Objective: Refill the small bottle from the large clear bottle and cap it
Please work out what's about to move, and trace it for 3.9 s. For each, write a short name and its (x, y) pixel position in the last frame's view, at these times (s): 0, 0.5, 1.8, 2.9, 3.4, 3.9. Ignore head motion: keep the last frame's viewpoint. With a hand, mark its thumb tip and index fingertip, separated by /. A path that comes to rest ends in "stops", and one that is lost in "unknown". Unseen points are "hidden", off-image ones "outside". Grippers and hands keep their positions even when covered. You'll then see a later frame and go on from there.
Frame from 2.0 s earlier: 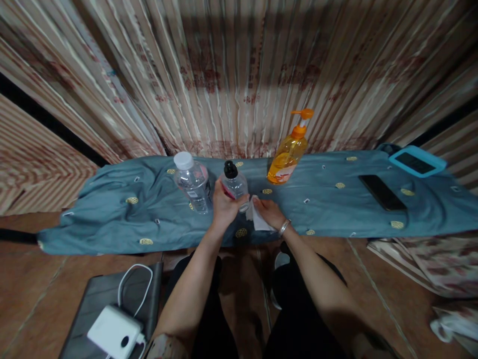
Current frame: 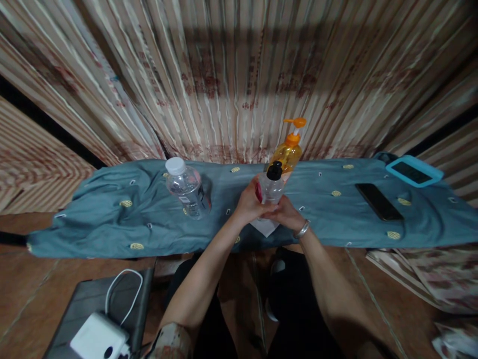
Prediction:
small clear bottle with black cap and pink label: (272, 189) (288, 182) stops
large clear bottle with white cap: (187, 189) (187, 189) (187, 189) (187, 189) (187, 189) (197, 190)
white tissue: (264, 226) (264, 226) (264, 226) (247, 211) (245, 211) (232, 194)
left hand: (280, 208)/(268, 177) (287, 207)/(275, 186) (286, 193)/(278, 179) (241, 209)/(243, 208) (220, 205)/(186, 175) (211, 203)/(192, 187)
right hand: (259, 203)/(257, 195) (277, 190)/(280, 186) (282, 190)/(288, 186) (252, 219)/(252, 210) (251, 199)/(249, 198) (242, 180)/(238, 176)

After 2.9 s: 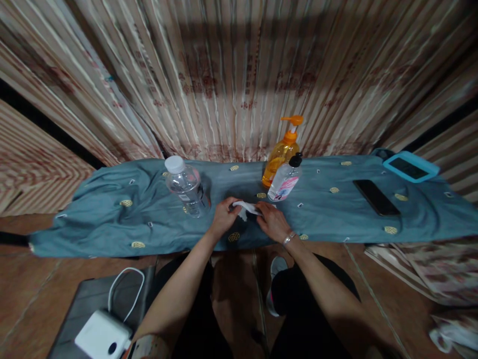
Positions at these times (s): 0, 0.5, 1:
large clear bottle with white cap: (186, 187) (186, 187) (196, 189)
white tissue: (246, 208) (245, 208) (234, 191)
left hand: (240, 206)/(242, 205) (219, 202)/(185, 173) (211, 201)/(191, 186)
right hand: (251, 216)/(251, 207) (250, 197)/(248, 195) (240, 177)/(237, 174)

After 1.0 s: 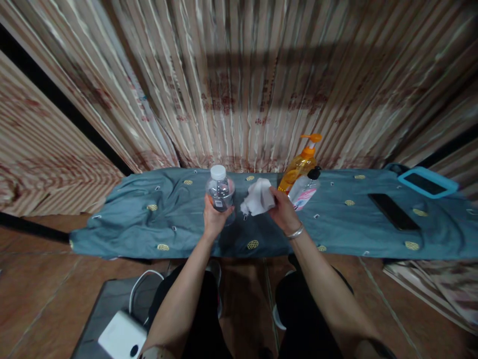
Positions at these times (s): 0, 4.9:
large clear bottle with white cap: (220, 195) (238, 200)
left hand: (234, 207)/(216, 193) (245, 217)/(229, 192)
right hand: (265, 186)/(260, 183) (246, 200)/(248, 193)

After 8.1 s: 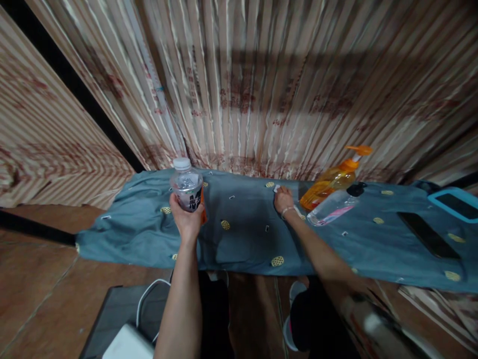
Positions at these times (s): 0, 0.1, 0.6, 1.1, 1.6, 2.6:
large clear bottle with white cap: (188, 190) (189, 190) (191, 186) (199, 188) (198, 188) (179, 188)
white tissue: (284, 197) (265, 191) (271, 250) (269, 247) (256, 243) (232, 231)
left hand: (202, 203)/(176, 191) (203, 202)/(176, 190) (209, 199)/(182, 187) (214, 203)/(189, 188) (213, 202)/(188, 187) (197, 199)/(167, 189)
right hand: (265, 195)/(268, 187) (246, 190)/(249, 182) (267, 264)/(262, 251) (260, 254)/(259, 241) (236, 244)/(236, 233) (208, 246)/(205, 235)

